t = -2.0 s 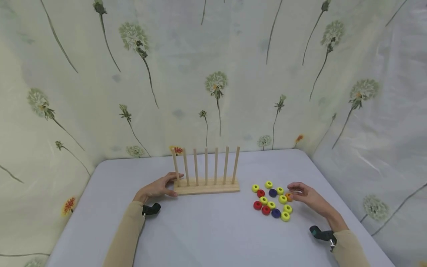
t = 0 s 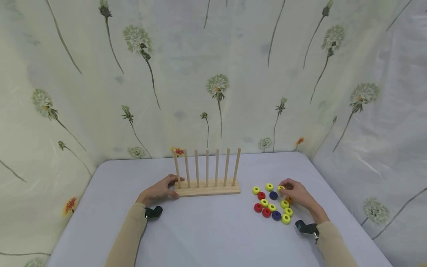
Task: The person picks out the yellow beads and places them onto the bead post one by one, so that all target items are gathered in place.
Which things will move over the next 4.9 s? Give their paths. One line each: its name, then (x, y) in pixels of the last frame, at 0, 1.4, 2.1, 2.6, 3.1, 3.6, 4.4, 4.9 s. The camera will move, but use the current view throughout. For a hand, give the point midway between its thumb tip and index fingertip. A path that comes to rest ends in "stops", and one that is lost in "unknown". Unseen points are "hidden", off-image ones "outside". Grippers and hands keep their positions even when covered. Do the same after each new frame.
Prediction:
yellow bead: (281, 188) (241, 144) (240, 146) (234, 184) stops
right hand: (284, 186) (246, 144) (245, 147) (245, 149) (255, 155) (273, 175) (274, 184) (275, 181)

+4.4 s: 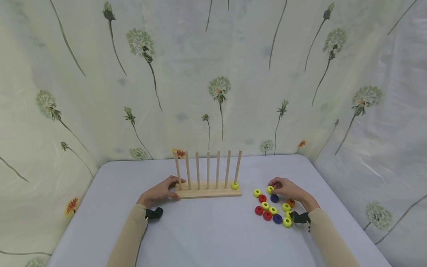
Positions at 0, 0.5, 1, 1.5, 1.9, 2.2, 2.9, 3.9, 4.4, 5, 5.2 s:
yellow bead: (270, 189) (272, 186) (269, 175) (257, 152) (245, 146) (242, 146) (240, 151) (235, 183) stops
right hand: (275, 187) (276, 183) (274, 173) (262, 152) (251, 146) (248, 146) (247, 149) (266, 167) (292, 200) (296, 211) (293, 212)

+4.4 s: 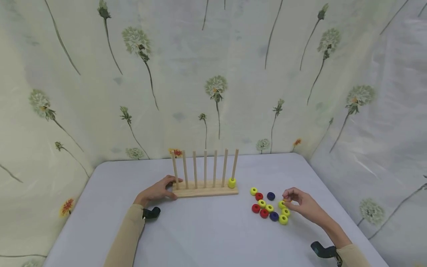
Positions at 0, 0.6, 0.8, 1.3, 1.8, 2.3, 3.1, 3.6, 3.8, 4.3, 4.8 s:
yellow bead: (286, 212) (286, 212) (286, 212) (285, 208) (266, 179) (246, 146) (237, 146) (232, 178) stops
right hand: (288, 197) (292, 208) (289, 209) (289, 205) (269, 177) (252, 146) (243, 146) (243, 147) (245, 146) (258, 162) (282, 199)

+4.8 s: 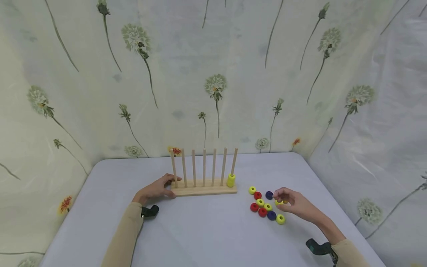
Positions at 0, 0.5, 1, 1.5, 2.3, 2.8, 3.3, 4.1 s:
yellow bead: (280, 219) (280, 219) (280, 218) (281, 217) (254, 161) (238, 144) (237, 146) (232, 173)
right hand: (280, 199) (286, 216) (285, 216) (285, 214) (260, 160) (245, 144) (244, 146) (252, 155)

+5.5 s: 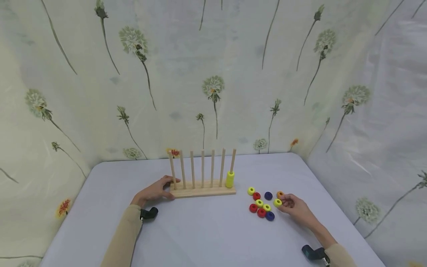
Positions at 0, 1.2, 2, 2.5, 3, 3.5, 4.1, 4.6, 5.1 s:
yellow bead: (278, 202) (249, 157) (235, 147) (231, 171) stops
yellow bead: (267, 208) (267, 208) (267, 208) (267, 208) (267, 208) (267, 208) (267, 208) (264, 208) (266, 197)
right hand: (285, 201) (254, 156) (242, 147) (240, 148) (255, 162) (275, 195) (273, 204) (271, 205) (270, 195)

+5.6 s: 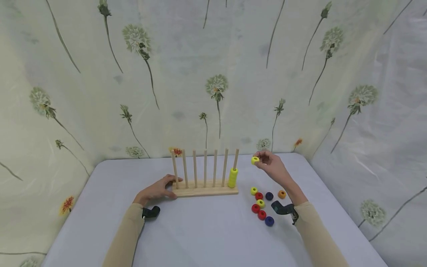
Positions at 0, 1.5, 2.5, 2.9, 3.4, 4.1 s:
yellow bead: (256, 159) (238, 147) (235, 167) stops
right hand: (261, 159) (244, 147) (255, 160) (265, 182) (271, 199) (267, 201)

